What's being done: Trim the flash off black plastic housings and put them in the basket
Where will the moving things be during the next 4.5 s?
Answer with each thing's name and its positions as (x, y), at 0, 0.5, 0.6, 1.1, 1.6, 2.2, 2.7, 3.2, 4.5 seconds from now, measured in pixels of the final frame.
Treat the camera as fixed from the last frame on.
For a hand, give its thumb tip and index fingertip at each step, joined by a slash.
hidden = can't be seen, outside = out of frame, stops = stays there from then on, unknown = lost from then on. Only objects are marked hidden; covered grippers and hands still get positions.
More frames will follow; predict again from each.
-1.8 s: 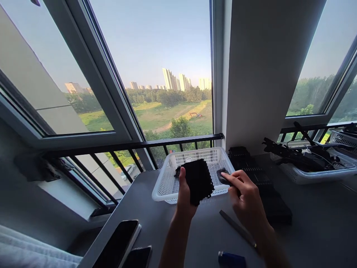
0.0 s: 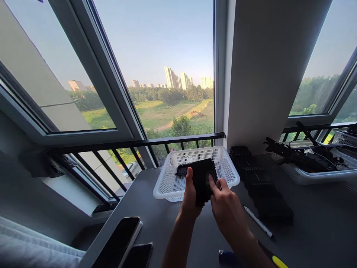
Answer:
black plastic housing: (202, 177) (199, 178) (199, 179) (213, 187) (204, 177) (202, 179) (211, 191) (207, 179) (204, 178)
gray sandpaper piece: (211, 179) (208, 193) (209, 196) (218, 174) (207, 186) (206, 201) (216, 175) (203, 185) (198, 196)
left hand: (191, 167)/(209, 166) (186, 166)/(202, 164) (189, 166)/(205, 165) (203, 170)/(218, 170) (191, 167)/(210, 165) (188, 166)/(207, 166) (206, 171)/(222, 176) (196, 168)/(214, 171) (190, 167)/(209, 167)
right hand: (217, 193)/(208, 177) (215, 200)/(206, 201) (217, 197)/(211, 205) (227, 184)/(218, 168) (214, 196)/(203, 181) (216, 200)/(207, 206) (221, 185)/(213, 171) (213, 200)/(201, 184) (208, 206)/(191, 198)

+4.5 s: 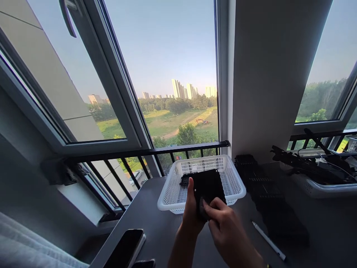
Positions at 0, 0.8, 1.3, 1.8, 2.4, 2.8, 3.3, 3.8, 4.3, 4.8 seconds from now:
black plastic housing: (209, 189) (205, 190) (203, 190) (213, 188) (215, 198) (215, 195) (214, 200) (198, 190) (218, 201) (216, 201)
gray sandpaper piece: (202, 209) (209, 191) (208, 217) (206, 200) (219, 190) (226, 180) (229, 180) (222, 199) (231, 176) (221, 186)
right hand: (212, 220)/(196, 211) (218, 204)/(204, 187) (219, 218)/(202, 219) (217, 214)/(200, 199) (222, 199)/(212, 181) (231, 190)/(224, 177) (232, 194)/(223, 178) (229, 207)/(216, 200) (234, 187)/(228, 175) (227, 196)/(215, 187)

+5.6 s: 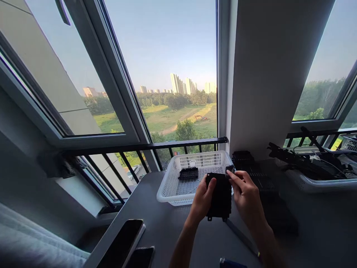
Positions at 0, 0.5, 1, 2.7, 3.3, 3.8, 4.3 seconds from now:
black plastic housing: (219, 196) (207, 185) (214, 190) hidden (210, 173) (224, 185) (216, 188)
gray sandpaper piece: (230, 171) (212, 188) (225, 175) (207, 207) (231, 178) (244, 166) (229, 170)
left hand: (215, 178)/(217, 176) (197, 172)/(203, 176) (202, 173)/(209, 173) unknown
right hand: (232, 182)/(225, 171) (218, 199)/(205, 194) (228, 186)/(221, 175) (217, 210)/(203, 218) (230, 179)/(229, 176) (242, 173)/(242, 168) (232, 179)/(226, 168)

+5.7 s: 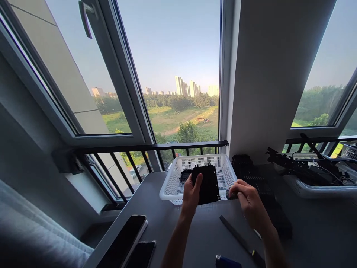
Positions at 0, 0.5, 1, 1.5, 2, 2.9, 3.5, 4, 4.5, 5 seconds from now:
black plastic housing: (206, 185) (206, 188) (225, 194) (217, 180) (209, 176) (211, 176) (213, 176) stops
gray sandpaper piece: (230, 195) (213, 247) stops
white marker pen: (258, 234) (258, 234) (253, 230) (250, 227) (248, 225) (251, 190) (230, 183) (227, 183) (233, 190) (232, 190)
left hand: (202, 174)/(203, 173) (207, 193)/(202, 189) (213, 193)/(214, 181) (212, 186)/(214, 181) (203, 181)/(205, 177) (206, 182)/(207, 177) (208, 183)/(209, 178) stops
right hand: (236, 193)/(229, 202) (219, 226)/(213, 224) (237, 206)/(232, 193) (241, 209)/(239, 206) (253, 229)/(250, 231) (250, 183)/(245, 174) (220, 186)/(219, 190) (218, 187)/(218, 192) (222, 187)/(220, 186) (220, 188)/(218, 187)

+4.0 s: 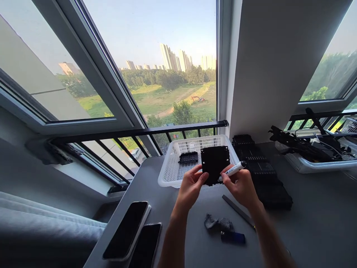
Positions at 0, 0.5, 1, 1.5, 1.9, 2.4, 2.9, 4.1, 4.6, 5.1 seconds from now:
black plastic housing: (215, 164) (216, 166) (216, 167) (222, 171) (223, 173) (226, 180) (205, 194) (206, 152) (206, 154) (206, 157)
white marker pen: (232, 170) (240, 179) (238, 179) (243, 174) (242, 174) (260, 171) (242, 199) (244, 204) stops
left hand: (212, 172)/(210, 166) (210, 171)/(209, 166) (212, 172)/(212, 166) (217, 176)/(217, 169) (219, 180)/(222, 172) (220, 183)/(220, 178) (197, 194)/(202, 190) (200, 152)/(198, 152) unknown
right hand: (222, 175)/(222, 180) (227, 175)/(224, 175) (224, 176)/(222, 175) (231, 170)/(229, 165) (231, 171)/(228, 164) (248, 174)/(255, 158) (241, 208)/(235, 189) (212, 151)/(213, 151) unknown

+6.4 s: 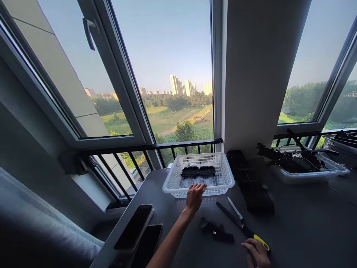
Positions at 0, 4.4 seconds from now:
left hand: (203, 190)/(207, 188) outside

